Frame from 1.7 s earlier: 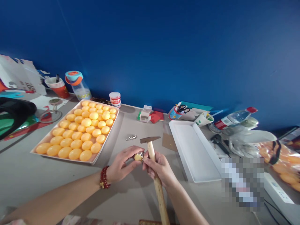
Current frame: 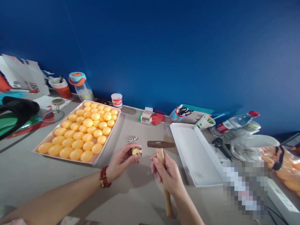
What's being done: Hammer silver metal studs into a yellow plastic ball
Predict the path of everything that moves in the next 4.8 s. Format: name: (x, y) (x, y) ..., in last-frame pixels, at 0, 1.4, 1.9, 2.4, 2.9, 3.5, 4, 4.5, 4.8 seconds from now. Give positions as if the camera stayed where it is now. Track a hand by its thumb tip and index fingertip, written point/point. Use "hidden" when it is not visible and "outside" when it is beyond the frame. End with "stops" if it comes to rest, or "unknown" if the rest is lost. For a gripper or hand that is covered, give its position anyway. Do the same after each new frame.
wooden-handled hammer: (163, 169) (159, 163) (156, 163) (159, 163) (158, 163) (156, 163) (162, 161) (165, 167) (154, 157)
yellow ball with silver studs: (136, 152) (136, 151) (134, 151) (136, 151) (136, 151) (135, 150) (134, 147) (130, 147) (124, 147)
left hand: (137, 157)/(140, 148) (136, 157)/(138, 145) (134, 156)/(138, 146) (134, 155)/(138, 146) (133, 151)/(137, 145) (133, 148)/(137, 145) (134, 150)/(137, 142) (132, 149)/(133, 142) (125, 147)/(128, 142)
right hand: (154, 158)/(153, 162) (153, 162)/(152, 164) (152, 162)/(153, 167) (153, 162)/(153, 165) (153, 162)/(152, 165) (151, 163)/(150, 163) (158, 158)/(160, 165) (155, 152)/(155, 157) (144, 147)/(143, 147)

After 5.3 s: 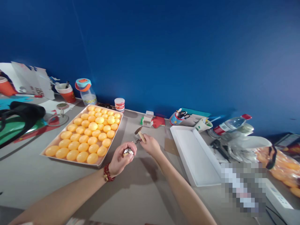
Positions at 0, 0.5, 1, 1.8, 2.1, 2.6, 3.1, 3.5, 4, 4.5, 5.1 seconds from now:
wooden-handled hammer: (145, 142) (145, 141) (159, 156) (162, 171) (161, 171) (160, 172) (160, 172) (159, 172) (159, 172) (159, 172) (162, 170)
yellow ball with silver studs: (128, 153) (130, 155) (132, 155) (140, 154) (142, 156) stops
silver metal stud: hidden hidden (147, 147) (150, 157) (148, 160) (147, 161) (147, 160) hidden hidden hidden hidden
left hand: (134, 153)/(134, 153) (133, 158)/(136, 155) (132, 150)/(137, 150) (141, 158)/(145, 148) (143, 160)/(146, 152) stops
right hand: (143, 142)/(141, 140) (142, 141)/(141, 141) (147, 145)/(148, 145) (152, 157)/(153, 156) (151, 159)/(152, 159) (149, 159)/(150, 161) (150, 158)/(150, 160) (149, 158)/(150, 161) (149, 158)/(150, 160) (148, 159)/(149, 160) (154, 157)/(153, 161)

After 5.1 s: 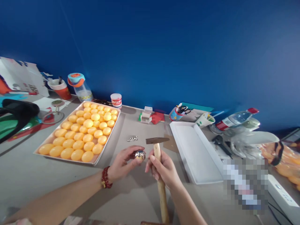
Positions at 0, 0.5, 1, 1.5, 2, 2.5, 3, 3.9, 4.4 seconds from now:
wooden-handled hammer: (159, 169) (157, 162) (155, 162) (155, 162) (157, 162) (164, 155) (152, 149) (158, 157) (158, 166)
yellow ball with silver studs: (140, 155) (135, 149) (135, 150) (135, 151) (135, 150) (132, 148) (123, 143) (133, 146) (137, 152)
left hand: (139, 159)/(143, 150) (135, 150)/(139, 144) (135, 152)/(141, 145) (136, 154)/(141, 145) (135, 153)/(141, 145) (130, 144)/(136, 143) (125, 140)/(128, 138) (134, 152)/(135, 140) (138, 157)/(141, 145)
right hand: (151, 155)/(150, 159) (150, 162)/(149, 163) (151, 162)/(150, 165) (150, 162)/(149, 162) (151, 162)/(151, 164) (157, 153)/(161, 163) (144, 144)/(144, 143) (146, 144)/(146, 146) (149, 152)/(151, 154)

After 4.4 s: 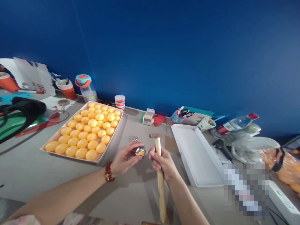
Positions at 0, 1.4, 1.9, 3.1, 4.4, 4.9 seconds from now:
wooden-handled hammer: (160, 166) (158, 168) (158, 168) (161, 161) (160, 161) (165, 160)
left hand: (140, 157)/(144, 146) (141, 157)/(145, 147) (141, 158)/(146, 149) (137, 150)/(142, 142) stops
right hand: (151, 152)/(153, 154) (148, 155)/(149, 157) (148, 155)/(148, 156) (154, 159)/(151, 156) (155, 158)/(152, 157) (160, 158)/(156, 155)

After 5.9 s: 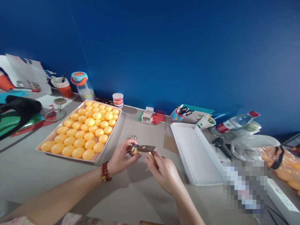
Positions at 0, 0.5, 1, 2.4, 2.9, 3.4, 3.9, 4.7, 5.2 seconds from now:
wooden-handled hammer: (153, 160) (153, 160) (156, 157) (159, 166) (159, 166) (159, 166) (158, 166) (152, 146) (140, 134)
yellow ball with silver studs: (134, 150) (135, 150) (136, 151) (127, 149) (125, 152) (130, 146) (125, 151) (125, 148) (126, 144)
left hand: (140, 155)/(138, 145) (138, 154)/(142, 144) (140, 156)/(141, 149) (131, 139)/(132, 145) (130, 138)/(130, 151) (130, 138)/(134, 142) (130, 138)/(130, 150) (130, 139)/(130, 146) (127, 139)/(130, 142)
right hand: (149, 160)/(147, 157) (149, 158)/(148, 156) (151, 156)/(149, 155) (150, 152)/(151, 149) (149, 150)/(150, 149) (150, 150)/(150, 149) (149, 151)/(149, 150) (145, 143)/(144, 140) (139, 135)/(137, 136)

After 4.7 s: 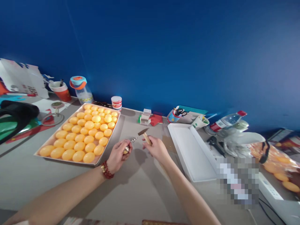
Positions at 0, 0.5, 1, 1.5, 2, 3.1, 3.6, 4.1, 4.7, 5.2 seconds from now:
wooden-handled hammer: (151, 147) (139, 136) (155, 155) (155, 163) (154, 162) (154, 166) stops
yellow ball with silver studs: (126, 149) (127, 146) (128, 154) (132, 159) (131, 158) (136, 151) (137, 153) stops
silver metal stud: hidden hidden (141, 147) (140, 152) (140, 153) hidden hidden hidden hidden hidden
left hand: (131, 140)/(131, 148) (127, 140)/(131, 144) (135, 143)/(135, 151) (139, 151)/(137, 156) (139, 152)/(139, 156) (133, 146)/(138, 145) (139, 159)/(141, 148) stops
right hand: (145, 144)/(143, 142) (139, 137)/(137, 138) (143, 145)/(143, 145) (142, 154)/(141, 153) (141, 155)/(143, 155) (143, 156)/(145, 157) stops

